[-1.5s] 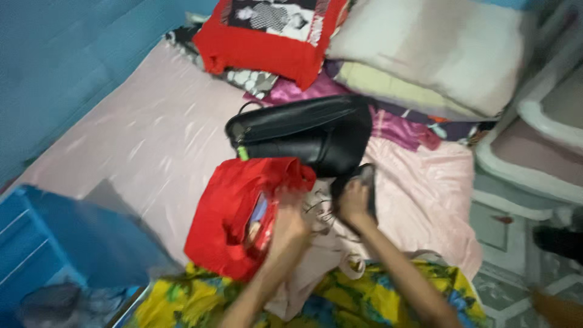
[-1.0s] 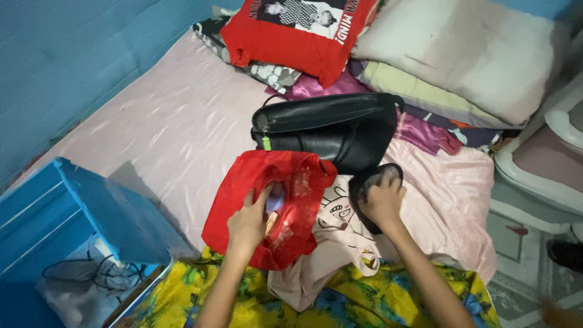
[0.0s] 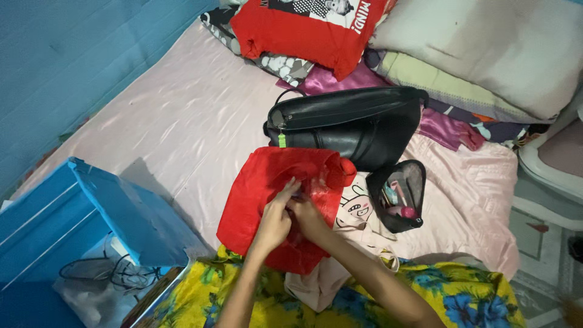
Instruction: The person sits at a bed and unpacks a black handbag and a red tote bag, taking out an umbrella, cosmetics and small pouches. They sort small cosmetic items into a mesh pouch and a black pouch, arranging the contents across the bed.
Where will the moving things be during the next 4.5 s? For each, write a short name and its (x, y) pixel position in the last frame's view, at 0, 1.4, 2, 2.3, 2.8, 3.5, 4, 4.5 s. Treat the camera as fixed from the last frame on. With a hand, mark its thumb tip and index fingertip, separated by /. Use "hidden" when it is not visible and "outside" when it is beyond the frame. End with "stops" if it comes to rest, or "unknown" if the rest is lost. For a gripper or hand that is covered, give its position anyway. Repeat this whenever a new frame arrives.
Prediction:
red tote bag: (281, 206) (291, 206) (291, 206) (291, 206) (287, 205) (280, 199) (281, 200) (296, 205)
small pink cosmetic: hidden (414, 191) (428, 182) (436, 177) (318, 201) hidden hidden hidden
left hand: (280, 214)/(296, 182) (412, 234)/(412, 207) (398, 226)/(408, 207) (371, 213)/(377, 183) (276, 208)/(277, 181) (264, 209)/(279, 178) (289, 212)/(298, 182) (407, 219)/(411, 208)
right hand: (287, 209)/(281, 198) (412, 191)/(415, 189) (400, 209)/(400, 199) (427, 181)/(429, 173) (320, 209)/(318, 201) (283, 224)/(272, 210) (309, 225)/(298, 204) (408, 206)/(402, 187)

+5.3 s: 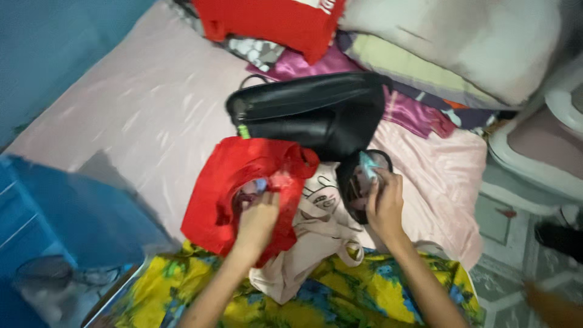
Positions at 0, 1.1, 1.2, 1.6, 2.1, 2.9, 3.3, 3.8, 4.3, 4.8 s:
small teal tube: (368, 167) hidden hidden hidden hidden hidden (252, 201) (252, 201) (252, 201) hidden
gold cosmetic bottle: (354, 188) (354, 188) (354, 188) (354, 188) (354, 188) (354, 188) (359, 184) (366, 177) (375, 169) (298, 189)
left hand: (271, 215)/(272, 200) (246, 205)/(252, 191) (244, 212)/(252, 197) (236, 219)/(243, 192) (232, 214)/(243, 188) (247, 200)/(246, 198) (345, 202)/(346, 192) (356, 194)/(343, 185) (357, 195)/(346, 174) (260, 213)/(250, 183)
right hand: (374, 182)/(378, 170) (259, 225)/(249, 215) (253, 227)/(242, 217) (245, 218)/(243, 212) (245, 222)/(233, 208) (274, 229)/(263, 218) (360, 190)/(358, 190) (355, 182)/(354, 160) (374, 176)/(376, 160) (301, 193)/(298, 192)

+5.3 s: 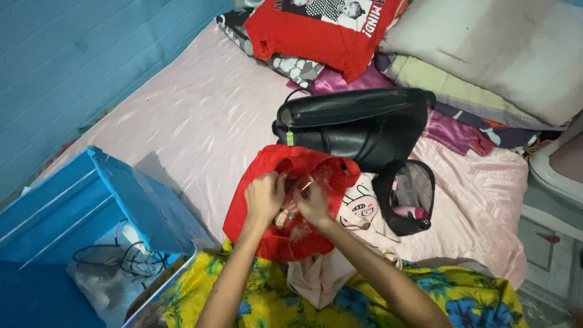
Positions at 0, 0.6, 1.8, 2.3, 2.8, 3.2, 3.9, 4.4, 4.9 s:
pink eyelash curler: hidden hidden hidden hidden (397, 186) (397, 186) (397, 186) (407, 183) (418, 180)
left hand: (283, 176)/(277, 183) (288, 170)/(281, 178) (291, 172)/(284, 182) (285, 175)/(277, 181) (293, 177)/(284, 180) (267, 198)/(267, 196) (296, 192)/(286, 179) (399, 224)/(399, 222) (405, 208)/(395, 212)
right hand: (292, 188)/(294, 181) (286, 188)/(286, 187) (274, 198)/(276, 209) (269, 200)/(267, 201) (292, 234)/(282, 212) (301, 212)/(292, 207) (319, 219)/(307, 210) (408, 194)/(407, 186) (413, 196)/(413, 178)

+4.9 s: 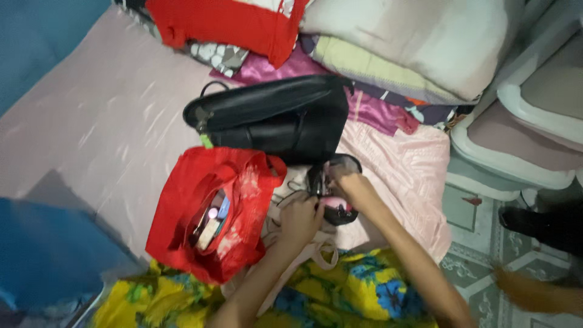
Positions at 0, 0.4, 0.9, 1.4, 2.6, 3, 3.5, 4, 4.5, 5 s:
pink eyelash curler: (332, 172) (339, 169) (319, 172) (213, 205) (215, 211) (218, 207) (222, 203) stops
pink roll-on bottle: (336, 203) (330, 192) (319, 200) stops
left hand: (323, 202)/(315, 207) (316, 211)/(308, 209) (237, 207)/(236, 190) (188, 198)/(181, 200) (188, 202)/(184, 200) (198, 203)/(188, 206) (197, 223)/(180, 196) (185, 209)/(171, 191) (212, 202)/(211, 193) (230, 208)/(229, 199)
right hand: (332, 187)/(331, 169) (340, 164)/(343, 163) (329, 159)/(326, 155) (220, 197)/(219, 196) (221, 198)/(222, 188) (226, 201)/(236, 187) (217, 217)/(226, 205) (229, 201)/(238, 205) (237, 210)/(245, 208) (243, 211)/(251, 211)

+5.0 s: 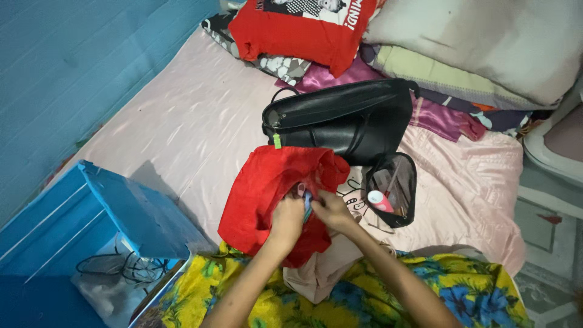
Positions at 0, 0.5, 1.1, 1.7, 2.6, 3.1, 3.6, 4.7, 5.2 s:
black mesh pouch: (390, 190) (390, 190) (390, 190) (405, 183) (397, 189) (397, 189) (397, 189) (397, 189) (406, 188)
slim makeup pencil: (394, 179) (394, 179) (394, 179) (362, 186) (300, 199) hidden hidden hidden hidden
left hand: (300, 200)/(298, 192) (302, 190)/(295, 188) (310, 196)/(306, 191) (393, 209)/(396, 192) (275, 210)/(276, 186) (265, 210)/(268, 181) (258, 199)/(263, 174) (310, 200)/(311, 181) (402, 229)/(413, 216)
right hand: (311, 203)/(318, 204) (309, 181)/(315, 171) (328, 183)/(326, 172) (403, 186)/(410, 176) (307, 201)/(300, 193) (289, 219)/(275, 211) (281, 229)/(269, 200) (340, 197)/(336, 182) (408, 194)/(410, 186)

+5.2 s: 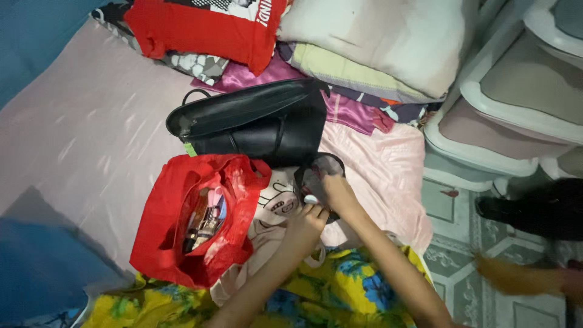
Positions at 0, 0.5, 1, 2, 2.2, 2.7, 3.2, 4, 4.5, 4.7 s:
black mesh pouch: (320, 185) (319, 185) (318, 186) (320, 196) (317, 198) (307, 202) (307, 202) (319, 202) (331, 196) (326, 194)
thin white makeup brush: hidden hidden hidden hidden hidden (196, 215) (203, 225) (213, 239) stops
small orange makeup sponge: hidden hidden hidden hidden hidden (320, 216) (320, 216) (326, 198) (330, 187) (331, 184)
left hand: (317, 226)/(325, 212) (304, 212)/(311, 201) (233, 214)/(232, 196) (169, 228)/(173, 203) (168, 223)/(173, 196) (158, 220)/(160, 194) (163, 233)/(171, 202) (297, 214)/(300, 203) (314, 206)/(316, 194) (276, 208)/(279, 198)
right hand: (324, 190)/(324, 182) (316, 185)/(320, 179) (304, 182)/(310, 174) (297, 192)/(300, 184) (310, 191)/(311, 181) (201, 215)/(185, 209) (203, 238)/(188, 223) (317, 211)/(320, 195) (327, 211)/(334, 204) (329, 196)/(332, 185)

